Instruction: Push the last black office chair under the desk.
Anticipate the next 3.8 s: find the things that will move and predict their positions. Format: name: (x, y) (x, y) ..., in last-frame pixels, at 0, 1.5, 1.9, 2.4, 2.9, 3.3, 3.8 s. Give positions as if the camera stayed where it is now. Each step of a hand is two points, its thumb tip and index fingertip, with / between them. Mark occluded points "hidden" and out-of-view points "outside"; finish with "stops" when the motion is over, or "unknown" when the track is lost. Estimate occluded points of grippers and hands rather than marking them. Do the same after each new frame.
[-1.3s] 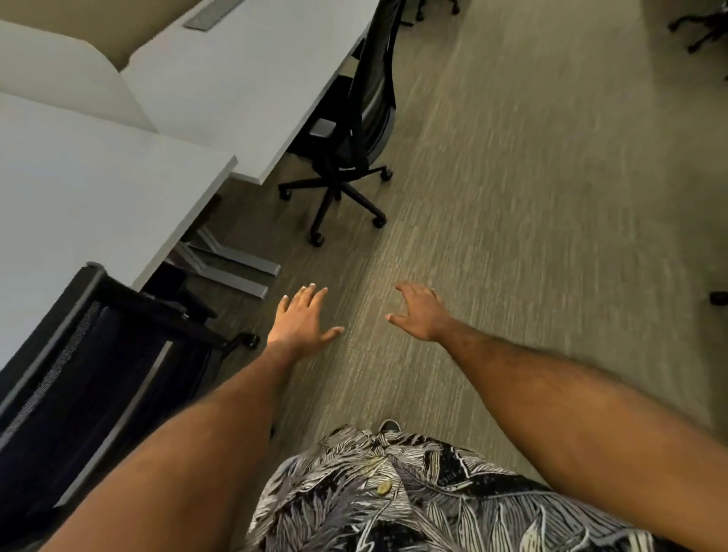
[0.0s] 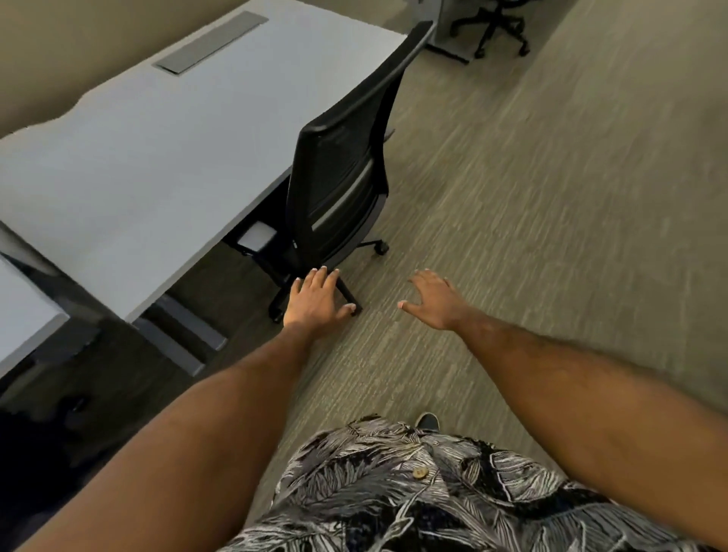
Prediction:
black mesh-back office chair: (336, 199) (336, 199) (341, 188) (337, 167) (329, 143) (336, 129) (348, 111)
left hand: (354, 300)/(335, 265) (321, 166)/(307, 178) (346, 72)/(320, 106) (354, 62)/(311, 95) (331, 56)/(287, 84) (326, 58)/(281, 85) (333, 142)/(296, 116)
right hand: (401, 299)/(411, 272) (435, 51)/(428, 60) (393, 25)/(384, 31) (375, 23)/(375, 47) (353, 20)/(357, 44) (358, 15)/(357, 36) (363, 107)/(358, 77)

